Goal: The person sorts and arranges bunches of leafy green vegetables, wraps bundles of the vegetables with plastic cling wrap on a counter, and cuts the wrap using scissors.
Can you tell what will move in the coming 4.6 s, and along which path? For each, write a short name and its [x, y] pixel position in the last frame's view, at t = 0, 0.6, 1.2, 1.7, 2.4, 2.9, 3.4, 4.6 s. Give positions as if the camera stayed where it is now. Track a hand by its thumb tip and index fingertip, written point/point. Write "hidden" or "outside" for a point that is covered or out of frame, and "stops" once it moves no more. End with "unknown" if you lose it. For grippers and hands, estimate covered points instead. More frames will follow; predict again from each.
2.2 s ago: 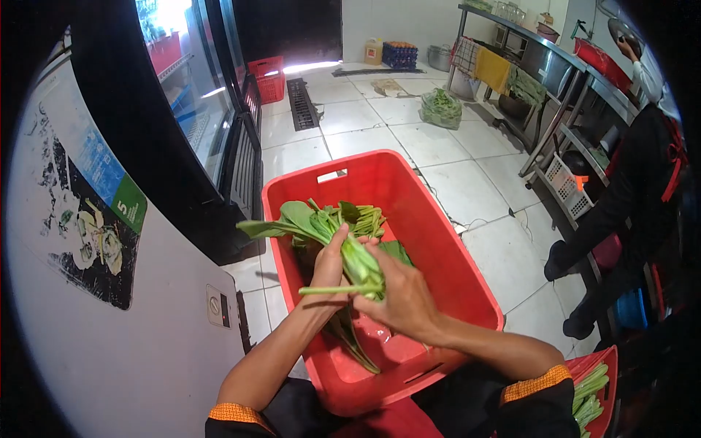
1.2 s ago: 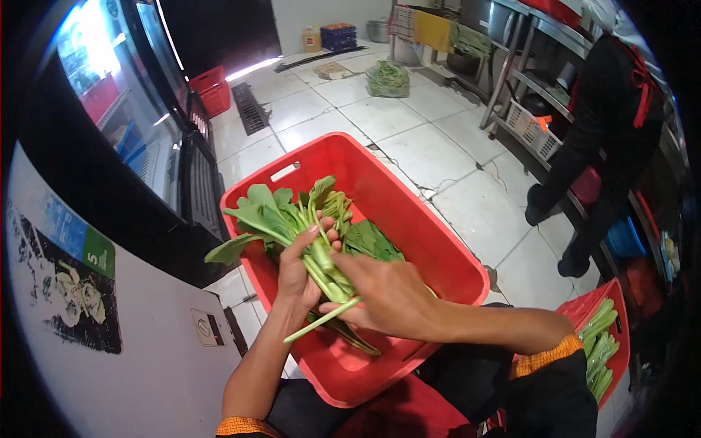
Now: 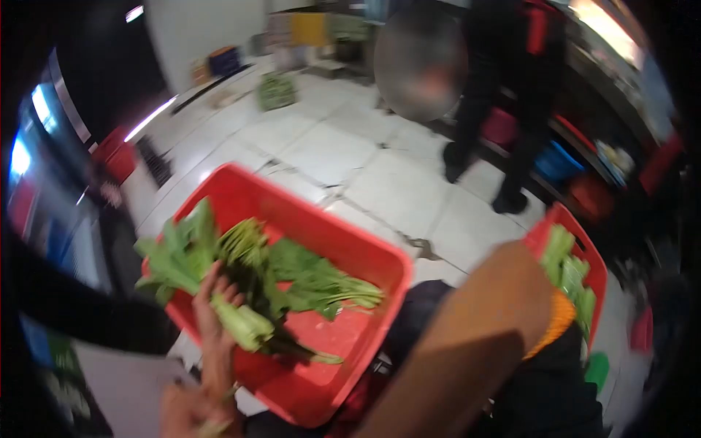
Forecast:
bunch of leafy greens with thick pale stalks: [208, 283] [204, 275] [203, 276] [192, 281] [174, 289] [178, 303] stops
thin bare green stalk: [214, 427] [224, 348] [246, 262] hidden hidden hidden hidden hidden
slender stalk with drooping leaves: hidden hidden hidden hidden hidden [259, 302] [247, 299] [213, 319]
right hand: outside [230, 410]/[219, 398] [294, 261]/[294, 250] unknown

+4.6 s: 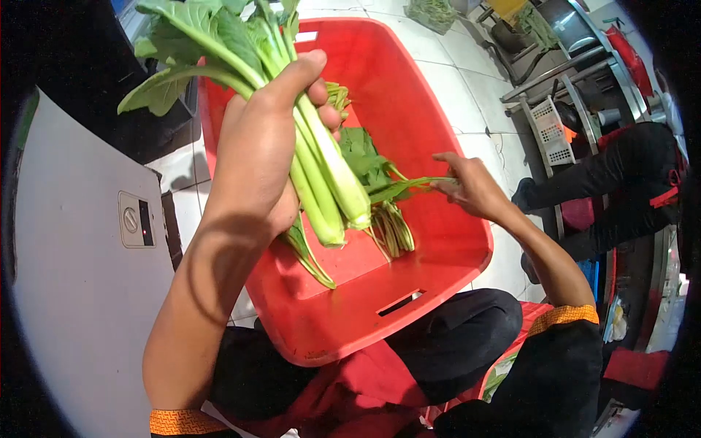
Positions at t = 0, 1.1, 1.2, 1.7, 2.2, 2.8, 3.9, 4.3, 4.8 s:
bunch of leafy greens with thick pale stalks: [279, 93] [252, 98] [229, 89] [259, 57] [279, 103] [243, 103] [268, 96] [218, 95] [227, 96]
slender stalk with drooping leaves: [403, 187] [679, 262] [652, 271] [568, 343] hidden hidden hidden hidden hidden
single green leaf on a long stem: hidden hidden hidden hidden hidden hidden [432, 211] [575, 319] [549, 353]
left hand: [323, 54]/[311, 85] [290, 72]/[302, 72] [256, 68]/[270, 63] [266, 65]/[276, 70] [319, 47]/[311, 73] [281, 52]/[274, 88] [305, 65]/[296, 92] [224, 80]/[233, 70] unknown
right hand: [439, 177]/[439, 170] [604, 211]/[598, 198] [634, 263]/[631, 251] [576, 380]/[572, 385] [410, 232]/[408, 229] [402, 241]/[406, 235] [541, 170]/[527, 167] [611, 357]/[610, 351] unknown

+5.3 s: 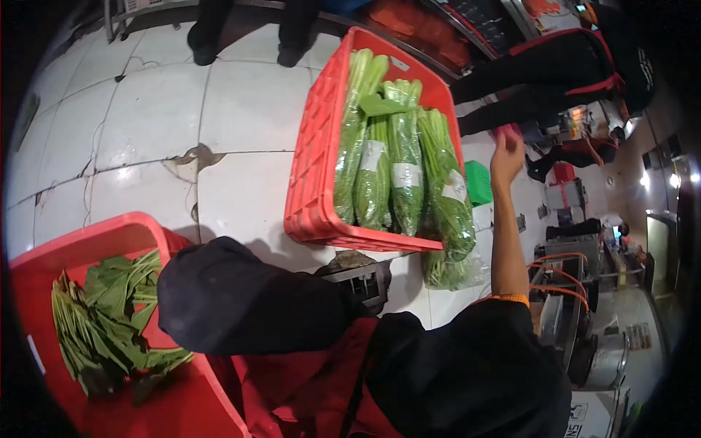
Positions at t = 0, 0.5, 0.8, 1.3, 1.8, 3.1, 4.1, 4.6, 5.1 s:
leafy stalk with a pale base: [145, 299] [145, 299] [147, 288] [65, 341] [109, 434] hidden hidden hidden hidden
broad spotted green leaves: hidden hidden hidden hidden hidden [105, 348] [65, 350] [79, 391] hidden
right hand: [502, 134]/[508, 130] [147, 307]/[151, 297] [192, 302]/[193, 287] unknown

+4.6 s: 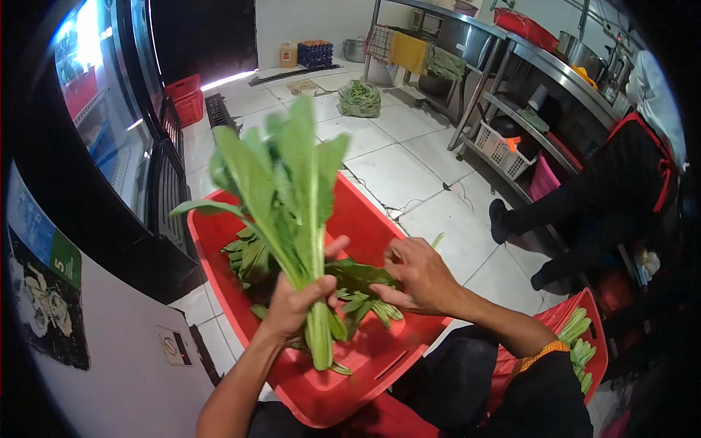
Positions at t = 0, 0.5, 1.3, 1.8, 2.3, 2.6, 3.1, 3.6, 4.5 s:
bunch of leafy greens with thick pale stalks: [298, 246] [289, 262] [271, 242] [267, 247] [263, 252] [260, 256] [219, 272] [229, 271] [223, 271]
broad spotted green leaves: [367, 276] [449, 268] [511, 308] hidden hidden hidden hidden hidden hidden
small bunch of thin-stemmed greens: [367, 304] [367, 304] [367, 304] [367, 304] [367, 304] [367, 304] [351, 285] [346, 280] [342, 289]
left hand: [333, 277]/[326, 243] [313, 264]/[314, 251] [276, 259]/[285, 243] [321, 248]/[318, 230] [285, 241]/[284, 225] [253, 253]/[270, 233] [225, 255]/[228, 239] [236, 242]/[244, 242] [228, 243]/[237, 237]
right hand: [378, 287]/[394, 274] [446, 232]/[442, 233] [506, 306]/[520, 294] unknown

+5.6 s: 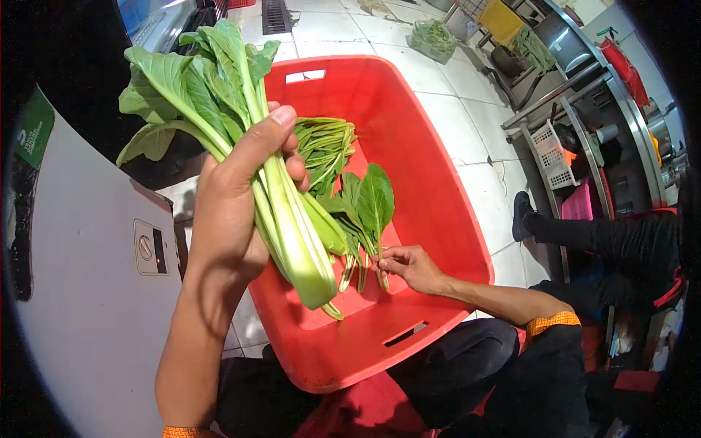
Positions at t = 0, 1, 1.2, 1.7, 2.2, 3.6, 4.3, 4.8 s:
bunch of leafy greens with thick pale stalks: [252, 153] [244, 166] [239, 170] [263, 180] [220, 167] [227, 176] [231, 165] [297, 167]
small bunch of thin-stemmed greens: [353, 224] [353, 224] [353, 224] [353, 224] [355, 226] [321, 137] hidden hidden
small oval green leaf: [376, 210] [604, 296] hidden hidden hidden hidden hidden hidden
long leafy green stalk: [331, 310] [331, 310] [331, 310] [331, 310] [331, 310] hidden [372, 257] [469, 97]
left hand: [282, 109]/[285, 118] [249, 116]/[269, 110] [255, 117]/[267, 104] [296, 130]/[298, 117] [232, 104]/[252, 101] [207, 92]/[231, 87] [256, 110]/[275, 123] [361, 172]/[347, 154]
right hand: [382, 262]/[375, 262] [603, 332]/[608, 326] [585, 352]/[591, 349] [382, 278]/[393, 273] [338, 276]/[366, 263] [332, 139]/[338, 128] [386, 247]/[390, 247] [528, 192]/[508, 181]

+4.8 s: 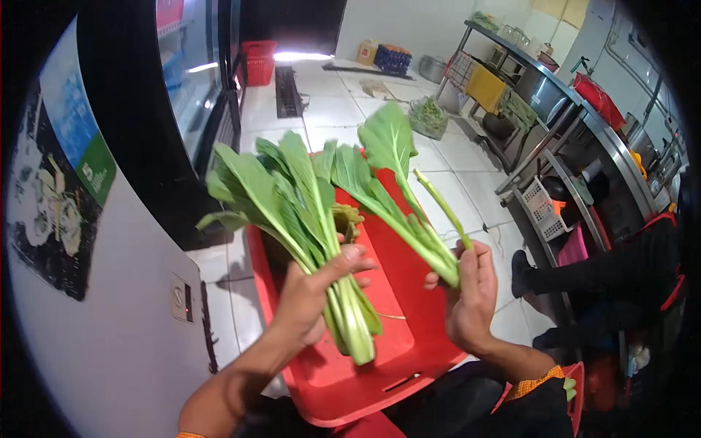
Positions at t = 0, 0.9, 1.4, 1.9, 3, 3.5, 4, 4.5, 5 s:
bunch of leafy greens with thick pale stalks: [312, 246] [265, 218] [263, 168] outside hidden hidden hidden hidden hidden
long leafy green stalk: [394, 208] [319, 232] hidden hidden hidden hidden hidden hidden hidden
thin green stem with a small tip: [444, 208] [386, 276] [374, 303] [573, 309] hidden hidden hidden hidden hidden
left hand: [351, 250]/[344, 238] [291, 214]/[285, 195] [293, 207]/[266, 175] outside/[378, 27] unknown
right hand: [470, 251]/[459, 245] [393, 296]/[396, 293] [387, 320]/[392, 319] [590, 339]/[589, 334] unknown

